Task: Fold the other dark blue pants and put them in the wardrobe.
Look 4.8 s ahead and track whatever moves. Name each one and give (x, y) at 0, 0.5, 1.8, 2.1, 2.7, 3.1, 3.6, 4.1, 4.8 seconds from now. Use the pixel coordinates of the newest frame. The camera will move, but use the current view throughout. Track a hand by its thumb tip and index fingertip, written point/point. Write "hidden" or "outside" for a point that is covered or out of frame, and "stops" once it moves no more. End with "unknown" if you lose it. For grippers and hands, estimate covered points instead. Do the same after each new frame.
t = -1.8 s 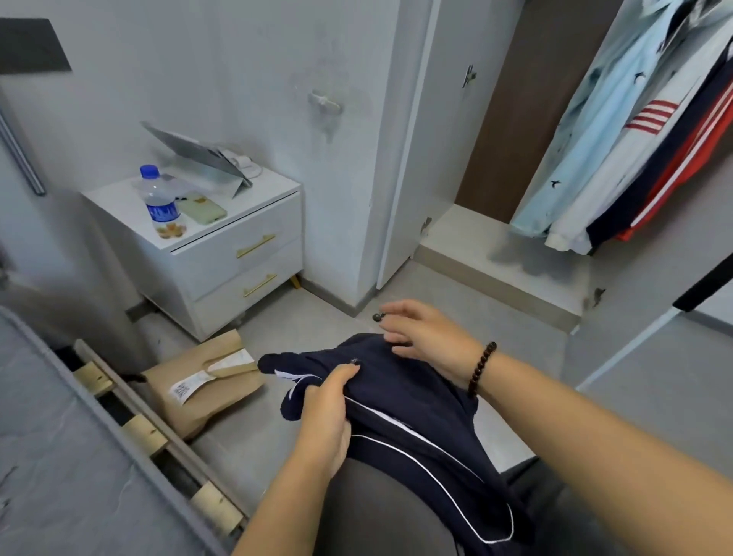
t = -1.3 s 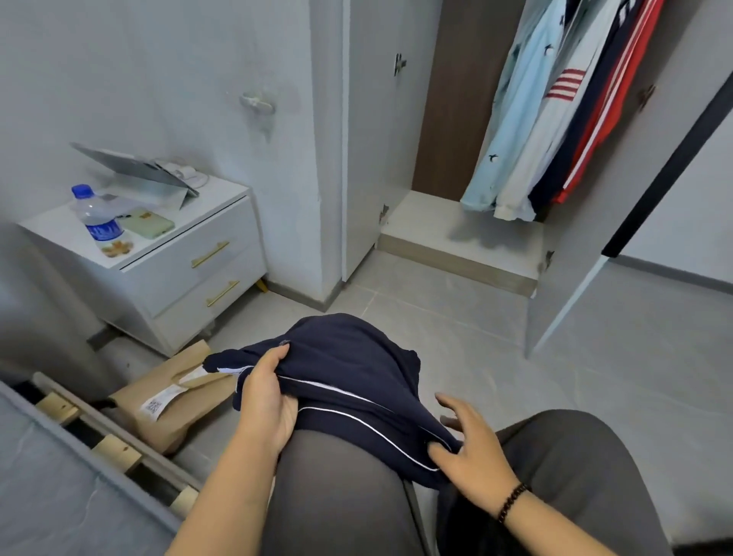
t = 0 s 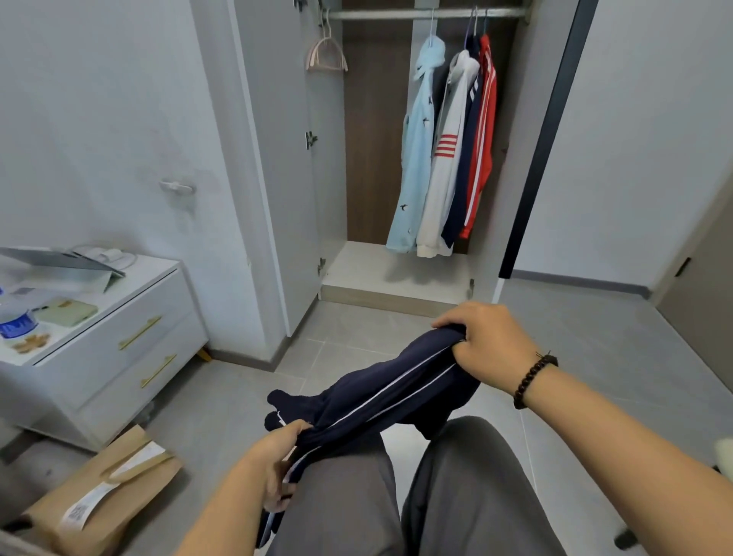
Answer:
dark blue pants with white piping: (378, 395) (366, 353) (406, 473) (380, 479) (383, 458) (382, 348) (401, 451) (387, 478) (362, 477)
left hand: (315, 434)/(311, 452) (285, 363)/(293, 366) (284, 406)/(278, 417) (246, 492)/(243, 509) (273, 442)/(257, 445) (276, 319)/(222, 315) (294, 439)/(267, 426) (319, 443)/(276, 394) (427, 457)/(427, 414)
right hand: (465, 338)/(430, 327) (485, 328)/(451, 313) (582, 523)/(536, 486) (547, 510)/(512, 472) (533, 469)/(492, 441) (549, 350)/(515, 326) (583, 444)/(546, 422) (535, 481)/(515, 494) (457, 406)/(452, 426)

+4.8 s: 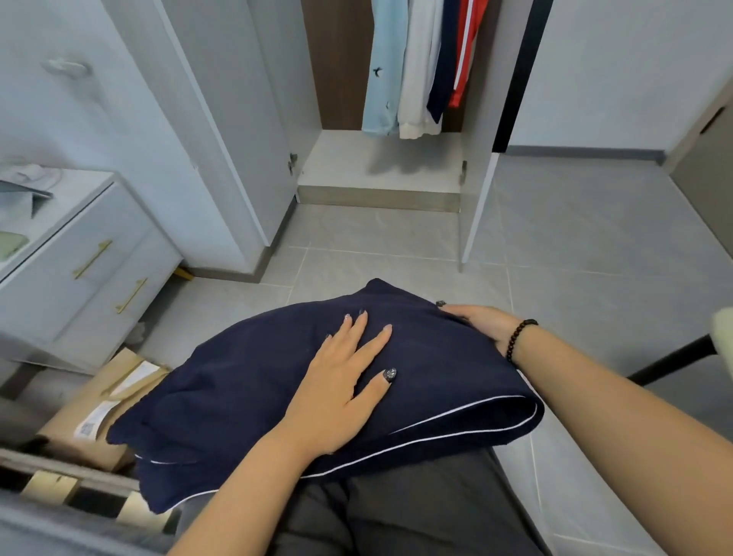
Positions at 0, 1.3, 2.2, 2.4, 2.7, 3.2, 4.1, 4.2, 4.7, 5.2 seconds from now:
dark blue pants with white piping: (326, 390) (300, 384) (278, 398) (284, 399) (333, 374) (303, 378) (210, 402) (218, 403) (238, 400) (241, 394)
left hand: (390, 370)/(393, 322) (441, 344)/(452, 317) (394, 364)/(385, 330) (392, 360)/(377, 324) (358, 361)/(330, 324) (247, 338)/(256, 316) (19, 414)/(80, 397) (63, 393)/(89, 384) (177, 383)/(210, 404) (183, 348)/(159, 314)
right hand: (434, 307)/(430, 327) (443, 312)/(422, 309) (423, 358)/(415, 372) (434, 360)/(427, 359) (480, 305)/(470, 298) (334, 246)/(350, 248) (137, 402)/(132, 385) (130, 415)/(129, 394) (265, 346)/(296, 314) (323, 337)/(320, 341)

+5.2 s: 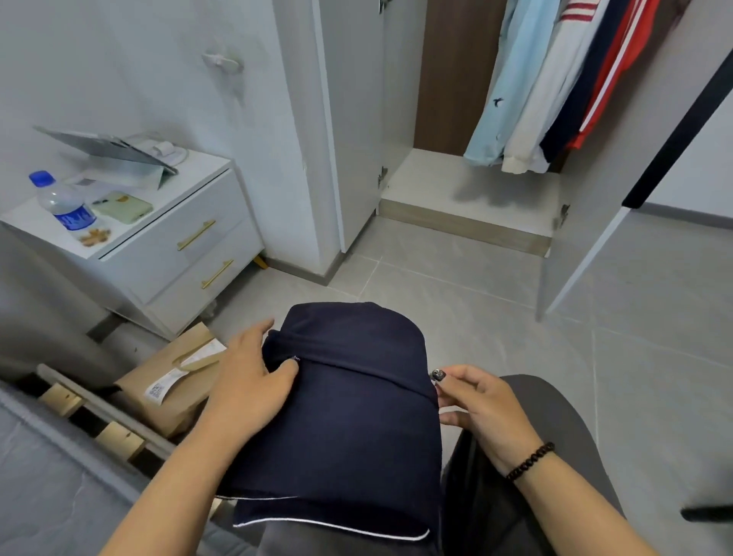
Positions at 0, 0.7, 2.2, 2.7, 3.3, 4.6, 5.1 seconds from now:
dark blue pants with white piping: (341, 418) (364, 433) (334, 405) (402, 292) outside outside outside
left hand: (294, 354)/(275, 314) (417, 367)/(415, 369) (271, 411)/(283, 423) (364, 282)/(355, 295) outside/(389, 45) outside outside
right hand: (434, 378)/(428, 381) (427, 433)/(442, 460) (395, 382)/(384, 374) (440, 306)/(434, 307) (525, 36)/(516, 61) outside outside

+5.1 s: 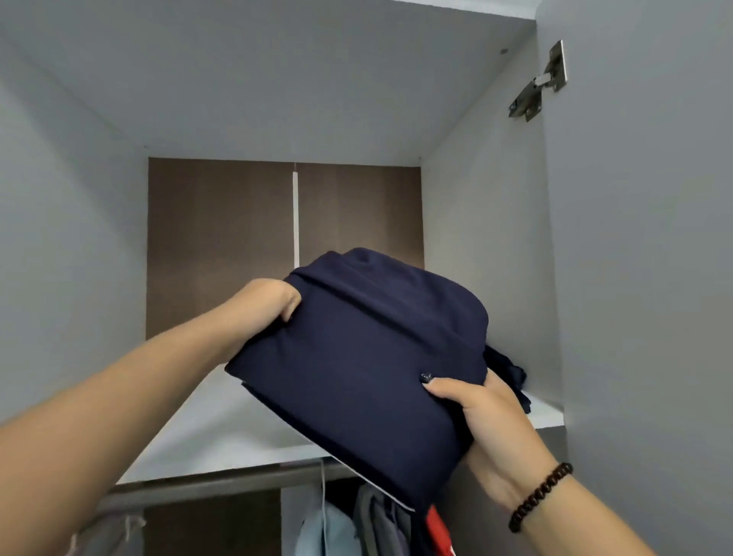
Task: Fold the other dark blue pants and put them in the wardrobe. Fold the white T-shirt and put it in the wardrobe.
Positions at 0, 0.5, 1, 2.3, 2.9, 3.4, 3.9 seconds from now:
dark blue pants with white piping: (372, 361) (424, 329) (449, 358) (508, 402) (508, 402) hidden hidden
left hand: (289, 321)/(282, 311) (392, 289)/(392, 289) (425, 321)/(421, 317) outside unknown
right hand: (419, 385)/(419, 349) (433, 339)/(434, 330) (431, 377)/(434, 366) outside unknown

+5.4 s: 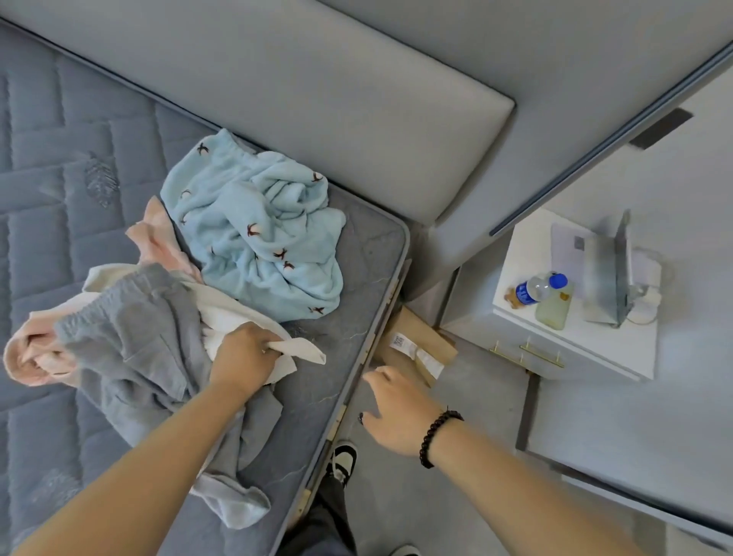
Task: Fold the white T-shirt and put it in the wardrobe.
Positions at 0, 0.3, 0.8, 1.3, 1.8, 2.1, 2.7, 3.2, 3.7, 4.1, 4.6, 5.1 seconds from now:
left hand: (269, 348)/(278, 347) (346, 278)/(352, 266) outside unknown
right hand: (361, 404)/(364, 376) (385, 350)/(411, 282) (533, 319)/(593, 235) outside unknown

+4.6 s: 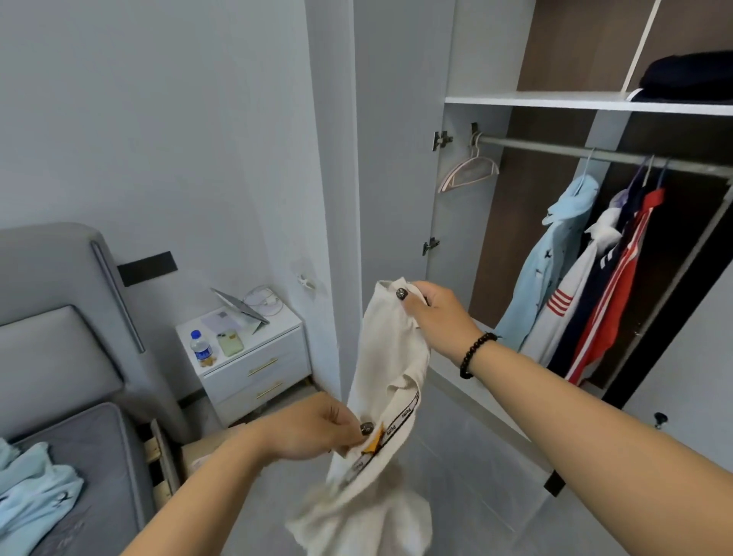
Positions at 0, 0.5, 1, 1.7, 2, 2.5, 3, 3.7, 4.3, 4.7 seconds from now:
white T-shirt: (376, 447) (396, 429) (420, 415) (428, 431) (433, 400) (472, 439) (484, 468) (407, 435) (328, 427) (338, 409)
left hand: (372, 433)/(349, 455) (403, 395)/(388, 336) (406, 353)/(419, 359) (397, 323)/(403, 333) (383, 307)/(404, 315) (436, 344)/(450, 312) (464, 342)/(471, 346) (302, 317)/(264, 342) (187, 392)/(187, 389) (194, 365)/(187, 394)
right hand: (400, 290)/(408, 314) (402, 307)/(394, 318) (466, 298)/(480, 284) (433, 372)/(435, 372) (439, 348)/(445, 339) (463, 364)/(455, 365) (479, 387)/(481, 377) (472, 380)/(466, 385) (428, 297)/(418, 301) (412, 284)/(415, 287)

